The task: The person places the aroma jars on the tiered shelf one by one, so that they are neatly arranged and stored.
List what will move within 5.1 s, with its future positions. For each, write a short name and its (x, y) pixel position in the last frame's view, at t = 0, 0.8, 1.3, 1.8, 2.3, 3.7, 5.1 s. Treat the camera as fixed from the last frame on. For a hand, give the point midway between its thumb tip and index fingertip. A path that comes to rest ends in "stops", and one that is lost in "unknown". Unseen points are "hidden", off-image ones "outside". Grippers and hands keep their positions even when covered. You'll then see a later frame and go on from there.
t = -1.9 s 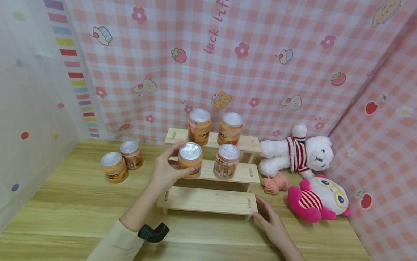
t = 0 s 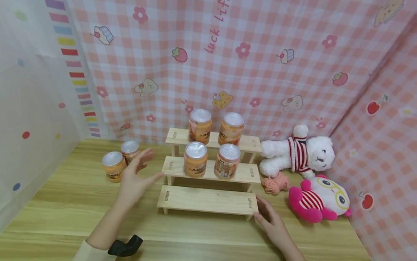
orange aroma jar with silver lid: (115, 167) (115, 167) (115, 167) (115, 166) (115, 168) (122, 164) (194, 186)
left hand: (159, 159) (118, 157) (113, 160) (116, 160) (116, 161) (122, 157) (194, 180)

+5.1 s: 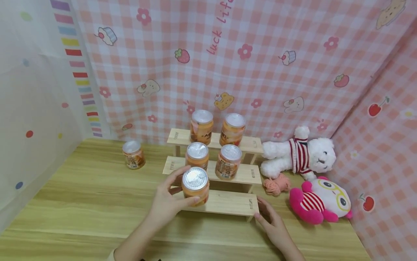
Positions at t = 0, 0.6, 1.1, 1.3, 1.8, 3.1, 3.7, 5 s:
orange aroma jar with silver lid: (195, 186) (217, 191) (224, 194) stops
left hand: (196, 180) (217, 184) (224, 187) (224, 187) (225, 188) (175, 157) (142, 144) (133, 145)

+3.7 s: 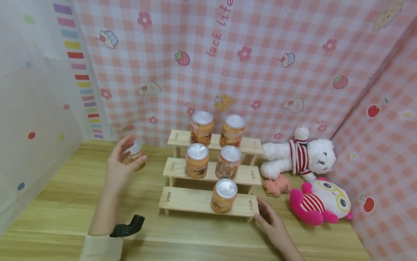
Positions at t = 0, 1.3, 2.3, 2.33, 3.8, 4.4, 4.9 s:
orange aroma jar with silver lid: (135, 156) (135, 156) (134, 158) (134, 158) (170, 188) (191, 194) (194, 194)
left hand: (142, 145) (134, 146) (135, 150) (135, 150) (171, 179) (191, 185) (195, 186)

